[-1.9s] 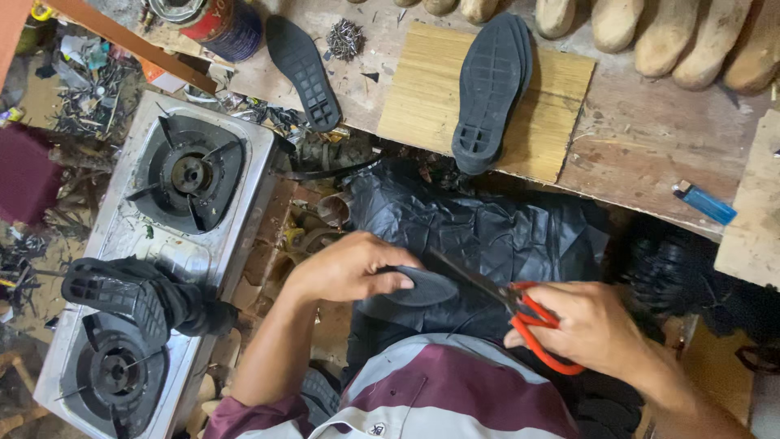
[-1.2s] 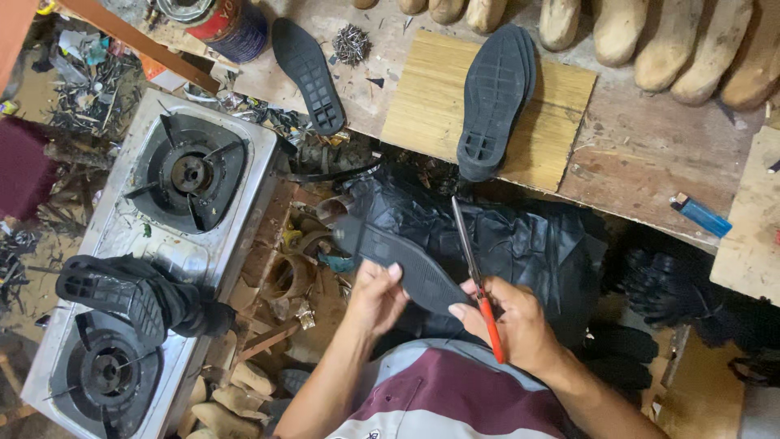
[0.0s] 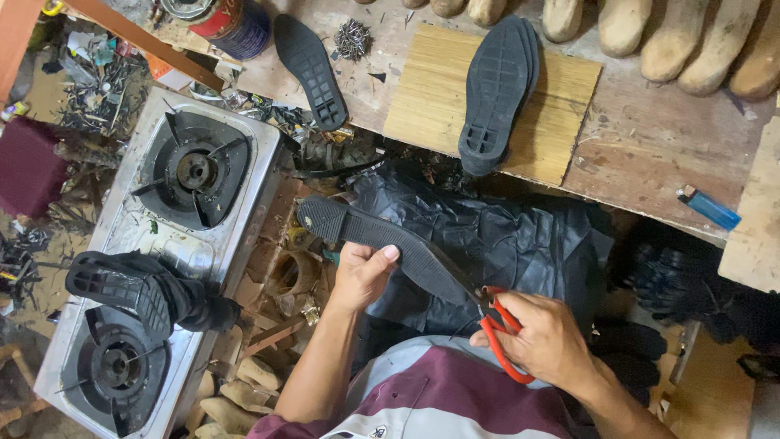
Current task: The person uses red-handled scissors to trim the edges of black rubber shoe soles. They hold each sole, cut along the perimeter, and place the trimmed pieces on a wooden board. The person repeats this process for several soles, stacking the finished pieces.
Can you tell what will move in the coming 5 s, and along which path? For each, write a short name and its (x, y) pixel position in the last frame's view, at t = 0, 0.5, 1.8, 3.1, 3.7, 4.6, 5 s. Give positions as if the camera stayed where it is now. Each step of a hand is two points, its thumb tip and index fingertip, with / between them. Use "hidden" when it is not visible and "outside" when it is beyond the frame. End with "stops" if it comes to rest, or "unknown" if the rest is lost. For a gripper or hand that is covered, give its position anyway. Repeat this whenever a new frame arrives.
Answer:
red-handled scissors: (483, 301) (482, 298) (473, 309) (480, 297) (492, 292) (500, 326) (509, 331)
black rubber shoe sole: (385, 241) (396, 250) (403, 262) (413, 246) (420, 256) (422, 263) (422, 270)
left hand: (394, 249)/(398, 238) (405, 263)/(412, 250) (401, 260)/(408, 241) (407, 248)/(400, 209) (419, 263)/(422, 223) (428, 270)/(437, 232) (429, 275)/(444, 240)
right hand: (474, 341)/(490, 300) (472, 339)/(487, 297) (466, 349)/(486, 325) (464, 331)/(485, 315) (483, 329)/(506, 306) (530, 342)/(501, 358) (549, 337)/(509, 371)

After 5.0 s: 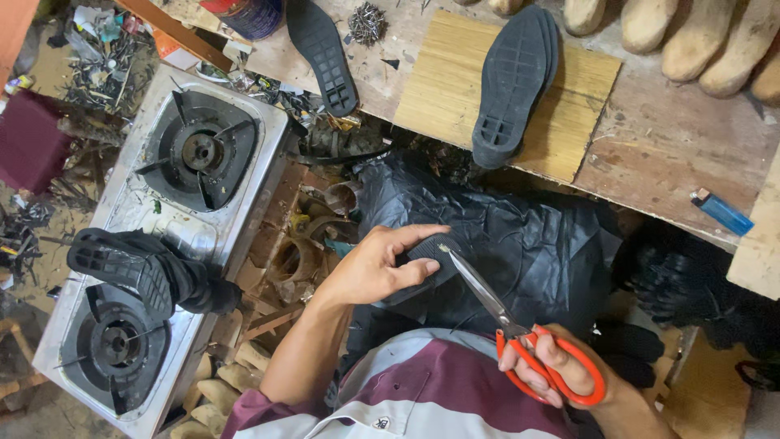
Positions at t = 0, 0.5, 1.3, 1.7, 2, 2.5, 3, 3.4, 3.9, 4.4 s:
red-handled scissors: (511, 328) (509, 314) (506, 335) (502, 331) (503, 335) (499, 333) (500, 303) (524, 292) (527, 290) (520, 294)
black rubber shoe sole: (427, 262) (436, 266) (425, 266) (421, 266) (424, 266) (419, 269) (444, 295) (422, 268) stops
left hand: (434, 267)/(450, 233) (443, 272)/(460, 242) (435, 270)/(451, 245) (432, 267)/(449, 244) (434, 269)/(448, 246) (434, 270)/(447, 249) (450, 299)/(460, 277) (437, 261)/(444, 245) (443, 259)/(450, 242) (443, 256)/(448, 240)
right hand: (550, 335)/(508, 368) (533, 335)/(501, 339) (546, 341)/(499, 368) (533, 341)/(493, 363) (540, 344)/(496, 369) (539, 344)/(492, 368) (540, 320)/(489, 339) (523, 315)/(535, 294) (519, 326)/(555, 286) (510, 332)/(546, 292)

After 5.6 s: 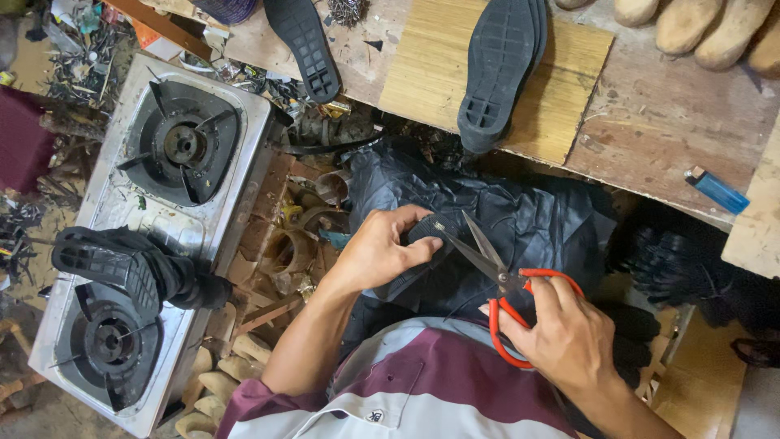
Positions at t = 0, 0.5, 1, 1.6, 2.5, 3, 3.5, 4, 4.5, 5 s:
red-handled scissors: (506, 282) (497, 272) (509, 268) (522, 281) (529, 285) (525, 273) (531, 269) (538, 285) (541, 273) (498, 268)
black rubber shoe sole: (417, 252) (414, 250) (413, 259) (412, 271) (417, 276) (427, 265) (429, 180) (496, 61) (502, 61) (503, 72)
left hand: (435, 244)/(435, 232) (432, 239)/(430, 229) (428, 263)/(435, 252) (424, 273)/(435, 256) (433, 281)/(446, 262) (444, 254)/(448, 251) (403, 169)/(405, 116) (455, 129)/(469, 106) (381, 77)/(367, 54) (534, 53)/(488, 30)
right hand: (490, 311)/(531, 283) (479, 302)/(519, 270) (496, 297)/(531, 266) (517, 315)/(552, 270) (526, 320)/(557, 273) (515, 311)/(542, 269) (514, 301)/(539, 276) (516, 307)/(538, 296) (531, 298)/(518, 282) (484, 294)/(491, 279)

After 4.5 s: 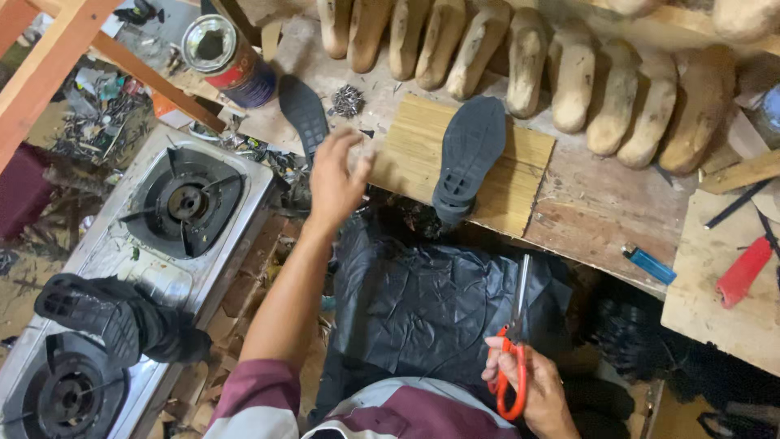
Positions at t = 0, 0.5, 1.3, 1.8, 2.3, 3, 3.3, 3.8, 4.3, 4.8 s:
red-handled scissors: (513, 335) (474, 330) (507, 297) (479, 299) (483, 302) (495, 315) (497, 322) (504, 327) (510, 328) (497, 339)
black rubber shoe sole: (470, 149) (472, 157) (418, 267) (425, 296) (414, 302) (389, 319) (378, 325) (375, 325) (379, 327) (425, 170)
left hand: (371, 155)/(361, 137) (496, 144)/(460, 125) (413, 244)/(426, 214) (418, 294)/(429, 270) (409, 300)/(424, 272) (389, 315)/(416, 293) (379, 322)/(412, 306) (377, 324)/(405, 314) (383, 326)/(413, 318) (433, 129)/(446, 130)
right hand: (504, 360)/(492, 345) (460, 356)/(467, 342) (484, 326)/(523, 297) (461, 331)/(495, 305) (465, 336)/(498, 316) (487, 353)/(514, 312) (496, 359)/(521, 314) (513, 369)/(528, 318) (519, 368)/(534, 322) (486, 372)/(505, 344)

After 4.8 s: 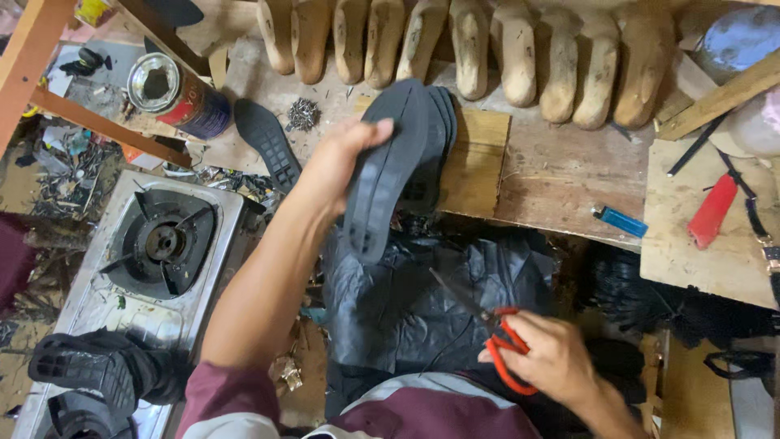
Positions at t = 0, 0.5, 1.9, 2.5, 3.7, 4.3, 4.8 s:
red-handled scissors: (490, 321) (485, 330) (509, 257) (520, 278) (520, 324) (500, 322) (485, 327)
black rubber shoe sole: (386, 168) (404, 152) (381, 279) (361, 297) (424, 134) (433, 132) (433, 132)
stack of black rubber soles: (431, 149) (417, 153) (395, 279) (379, 295) (426, 138) (434, 138) (434, 138)
left hand: (386, 128)/(401, 126) (418, 120)/(405, 115) (384, 271)/(403, 227) (363, 297)/(392, 263) (435, 120)/(405, 83) (315, 165)/(284, 155) (297, 210)/(301, 185)
right hand: (485, 355)/(499, 324) (480, 357)/(487, 341) (498, 294)/(537, 255) (519, 316)/(545, 265) (508, 356)/(525, 340) (487, 345)/(504, 327) (479, 354)/(490, 326)

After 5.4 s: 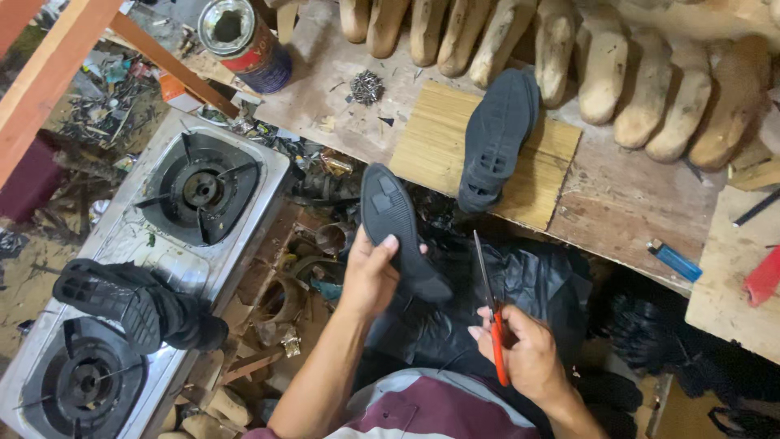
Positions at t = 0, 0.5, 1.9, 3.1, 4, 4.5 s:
red-handled scissors: (494, 307) (478, 286) (473, 294) (497, 306) (517, 314) (491, 318)
black rubber shoe sole: (400, 232) (419, 243) (426, 270) (411, 275) (402, 268) (416, 279)
left hand: (396, 247)/(396, 221) (402, 248)/(400, 223) (403, 270)/(408, 244) (394, 279)/(403, 263) (385, 272)/(393, 259) (399, 282)/(406, 269)
right hand: (473, 334)/(485, 314) (457, 321)/(482, 287) (454, 331)/(481, 309) (484, 348)/(501, 308) (505, 357)/(520, 329) (477, 361)/(495, 328)

